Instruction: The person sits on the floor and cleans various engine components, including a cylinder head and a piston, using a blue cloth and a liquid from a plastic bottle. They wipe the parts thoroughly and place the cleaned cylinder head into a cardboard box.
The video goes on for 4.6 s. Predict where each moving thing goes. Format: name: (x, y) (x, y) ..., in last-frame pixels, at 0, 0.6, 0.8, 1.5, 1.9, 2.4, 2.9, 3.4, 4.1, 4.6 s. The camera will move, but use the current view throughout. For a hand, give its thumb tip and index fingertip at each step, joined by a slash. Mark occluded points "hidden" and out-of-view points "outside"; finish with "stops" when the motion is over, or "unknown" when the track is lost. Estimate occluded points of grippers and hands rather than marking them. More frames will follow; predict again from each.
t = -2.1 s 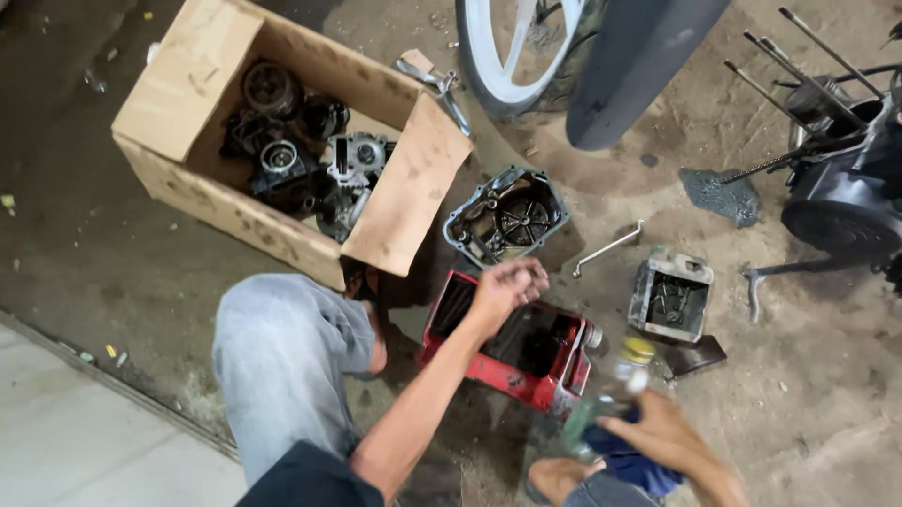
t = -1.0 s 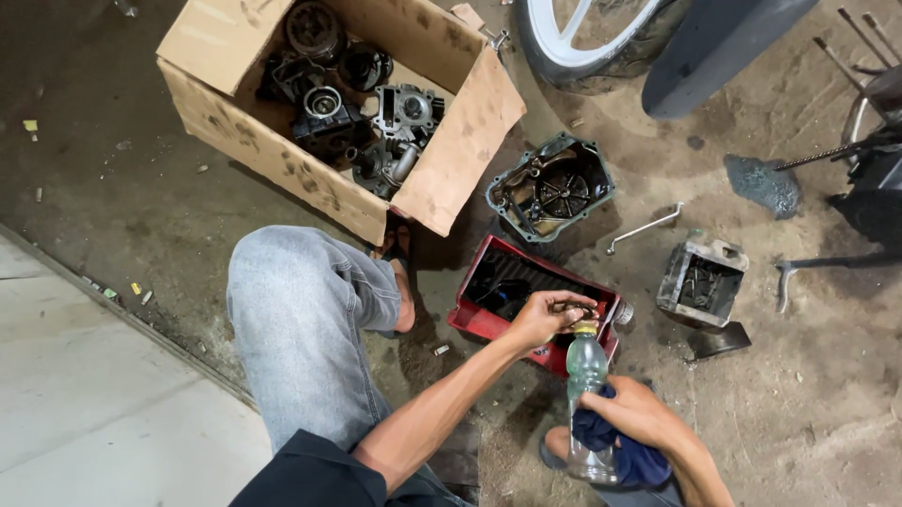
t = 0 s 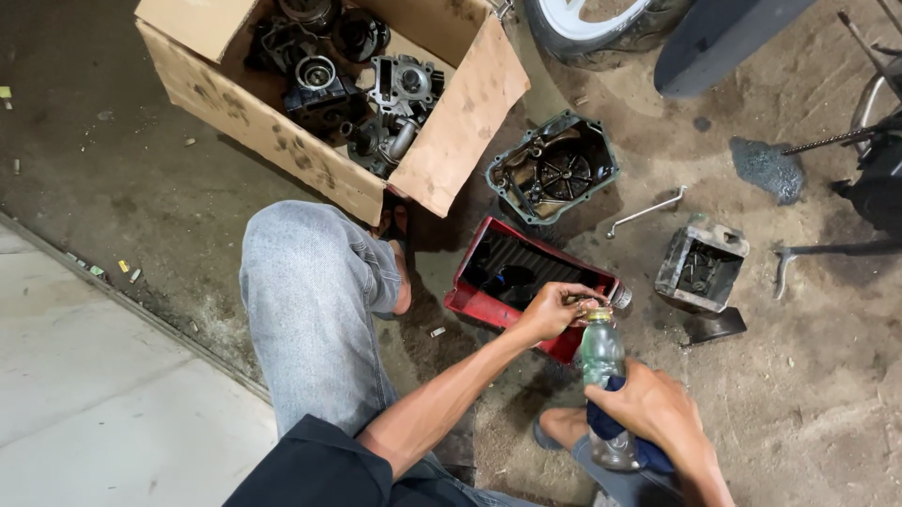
clear plastic bottle with yellow cap: (606, 387) (653, 344) (652, 359) (692, 366) stops
dark blue cloth: (627, 430) (632, 377) (619, 388) (616, 337) (616, 334) (618, 339) (601, 346) (606, 341) (609, 334) (612, 333)
left hand: (594, 305)/(605, 300) (576, 295)/(592, 283) (582, 295)/(590, 286) (596, 317)/(600, 302) (595, 303)/(599, 289) (592, 295)/(594, 283) (592, 314)/(598, 301) (601, 310)/(608, 296) (601, 304)/(611, 288) (599, 304)/(613, 284)
right hand: (592, 392)/(615, 390) (631, 352)/(658, 355) (631, 359)/(651, 374) (606, 316)/(616, 309) (626, 306)/(636, 293) (657, 310)/(628, 296) (623, 311)/(617, 315) (628, 310)/(619, 313) (613, 318)/(618, 318) (618, 317)/(619, 311)

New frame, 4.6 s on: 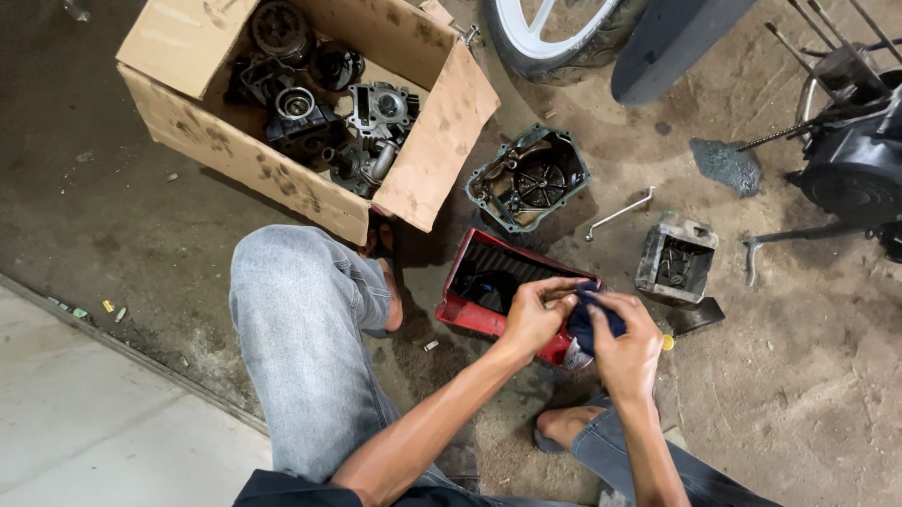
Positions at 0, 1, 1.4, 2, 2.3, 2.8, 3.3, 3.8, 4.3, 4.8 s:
dark blue cloth: (591, 323) (602, 333) (591, 337) (595, 336) (593, 330) (594, 335) (600, 339) (598, 331) (600, 333) (614, 327)
left hand: (576, 298)/(587, 279) (578, 299)/(579, 291) (578, 300)/(578, 292) (581, 306)/(582, 299) (582, 307)/(576, 302) (585, 299)/(572, 295) (589, 309)/(574, 299) (588, 301)/(569, 290) (591, 296)/(572, 286) (579, 289)/(567, 275)
right hand: (595, 308)/(594, 302) (625, 301)/(621, 290) (588, 314)/(596, 291) (594, 310)/(599, 292) (603, 303)/(609, 289) (600, 308)/(599, 305) (596, 312)/(598, 302) (605, 305)/(604, 296) (607, 304)/(613, 299) (618, 304)/(630, 287)

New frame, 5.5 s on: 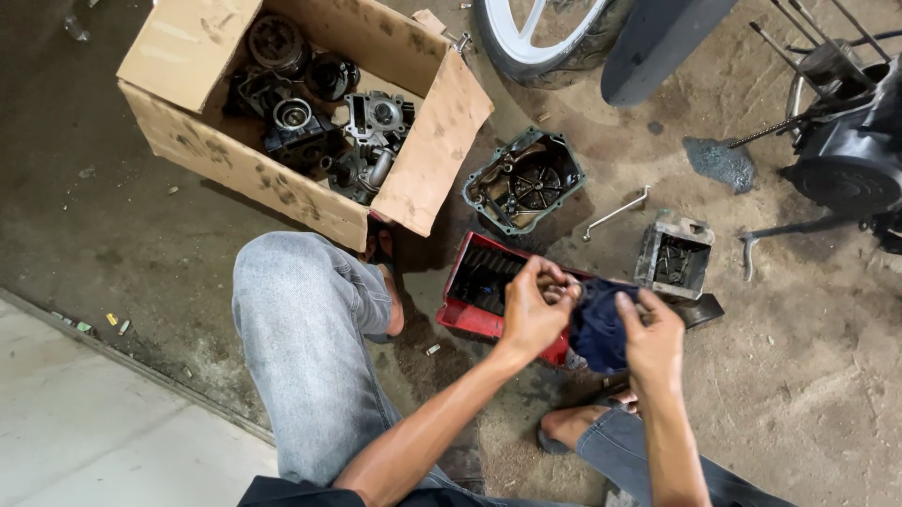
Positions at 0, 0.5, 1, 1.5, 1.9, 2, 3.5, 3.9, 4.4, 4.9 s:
small metal engine part: (564, 289) (572, 298) (569, 295) (571, 293) (572, 303) (572, 303) (571, 306) (567, 303) (570, 279) (573, 290)
left hand: (575, 292)/(562, 282) (582, 300)/(576, 287) (586, 298)/(578, 281) (585, 304)/(578, 281) (584, 312)/(591, 299) (587, 310)/(592, 298) (581, 315)/(586, 302) (574, 311)/(584, 298) (577, 289)/(576, 280) (585, 294)/(584, 284)
right hand: (611, 296)/(611, 290) (597, 302)/(594, 295) (617, 299)/(605, 292) (596, 305)/(596, 307) (602, 301)/(602, 306) (600, 300)/(601, 304) (590, 307)/(598, 296) (585, 307)/(592, 299) (624, 295)/(615, 290) (608, 300)/(605, 301)

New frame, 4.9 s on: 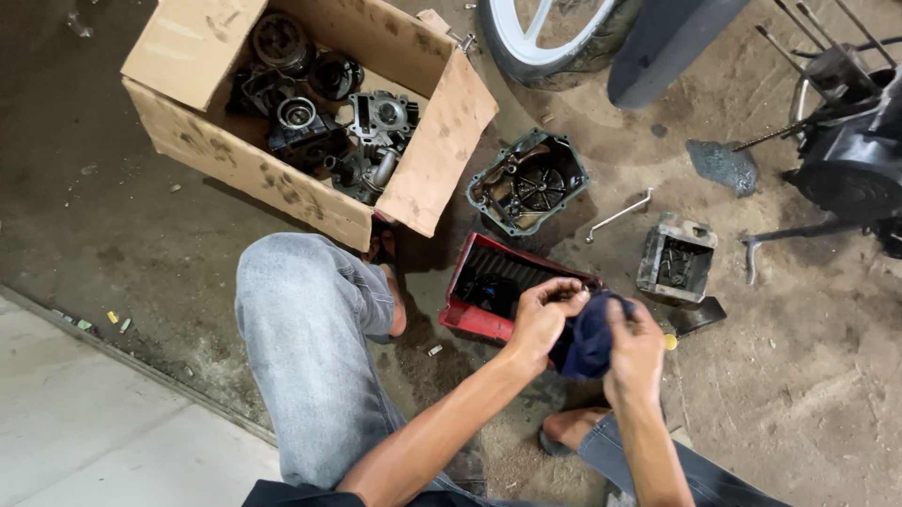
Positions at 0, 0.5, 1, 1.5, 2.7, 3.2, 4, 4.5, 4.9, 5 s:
dark blue cloth: (591, 335) (581, 357) (598, 340) (592, 331) (599, 345) (591, 349) (595, 347) (590, 325) (599, 327) (607, 324)
small metal engine part: (576, 292) (587, 298) (575, 315) (570, 306) stops
left hand: (588, 296)/(587, 286) (587, 307)/(586, 299) (588, 321)/(588, 313) (588, 309)/(587, 302) (592, 314)/(588, 305) (589, 308)/(588, 299) (582, 308)/(590, 298) (581, 310)/(582, 292) (588, 315)/(593, 299) (585, 306)/(590, 291)
right hand: (611, 302)/(608, 303) (593, 321)/(592, 318) (593, 316)/(598, 303) (602, 313)/(598, 304) (605, 311)/(604, 304) (599, 314)/(603, 306) (594, 313)/(599, 310) (602, 311)/(603, 308) (616, 306)/(607, 323) (625, 307)/(617, 314)

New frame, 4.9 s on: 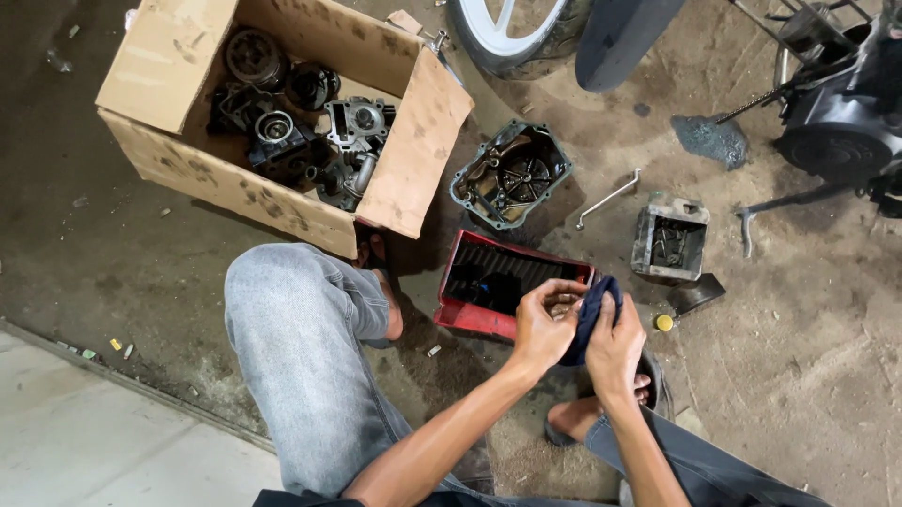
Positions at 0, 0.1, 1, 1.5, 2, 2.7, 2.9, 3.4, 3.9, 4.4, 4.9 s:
dark blue cloth: (592, 318) (599, 314) (585, 326) (571, 331) (574, 325) (570, 320) (585, 315) (572, 320) (576, 315) (566, 313) (556, 325)
small metal engine part: (567, 304) (562, 298) (570, 296) (562, 294) (555, 296) (547, 297) (543, 288) (557, 285) (551, 301) (541, 298) (512, 280)
left hand: (582, 307)/(585, 290) (577, 297)/(581, 282) (575, 299)/(577, 289) (566, 296)/(567, 290) (565, 295)/(565, 286) (561, 301)/(561, 291) (559, 287)/(558, 277) (566, 289)/(560, 276) (568, 305)/(570, 295) (551, 296)/(557, 286) (524, 276)/(529, 268)
right hand: (608, 295)/(600, 313) (616, 296)/(609, 304) (605, 296)/(598, 306) (582, 294)/(582, 303) (580, 290)/(580, 292) (574, 289)/(582, 283) (619, 283)/(616, 284) (582, 295)/(581, 297) (586, 285)/(584, 292) (568, 290)/(575, 286) (585, 281)/(579, 288)

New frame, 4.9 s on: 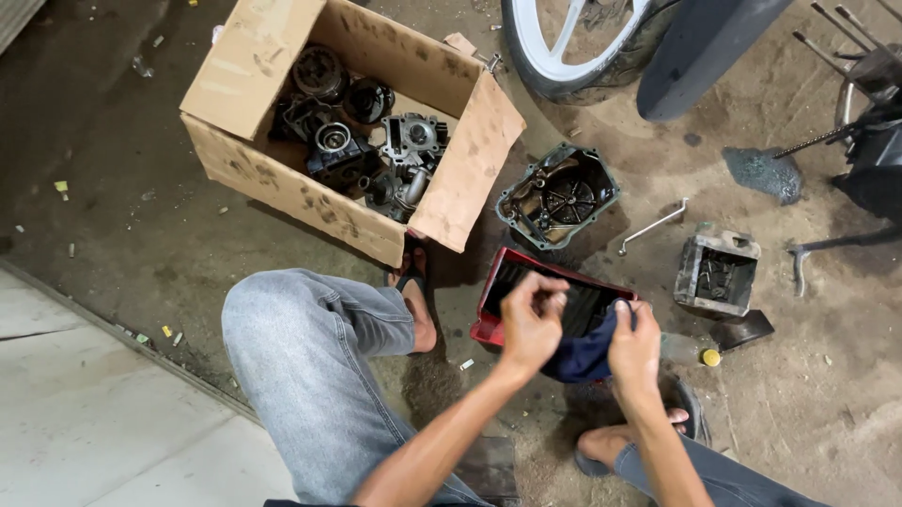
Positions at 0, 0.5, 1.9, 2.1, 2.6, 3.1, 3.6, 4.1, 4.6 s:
clear plastic bottle with yellow cap: (686, 351) (686, 351) (686, 351) (686, 351) (686, 351) (686, 351) (655, 341) (652, 380) (607, 403)
dark blue cloth: (586, 348) (620, 346) (815, 506) outside (746, 496) (713, 436) (643, 402) (676, 421) (657, 448)
small metal engine part: (545, 300) (359, 162) hidden hidden hidden hidden hidden hidden hidden
dark curved metal cover: (743, 330) (743, 330) (743, 330) (736, 331) (725, 335) (726, 269) (583, 305) (566, 319) (555, 309)
left hand: (557, 296)/(563, 288) (354, 164)/(361, 162) (714, 281)/(712, 283) (770, 362)/(788, 336) (729, 334)/(728, 338) (731, 250)/(728, 245) (574, 257)/(589, 275) (553, 273)/(586, 279) (543, 265)/(592, 273)
right hand: (618, 306)/(612, 311) (654, 313)/(649, 313) (874, 493)/(864, 475) outside unknown

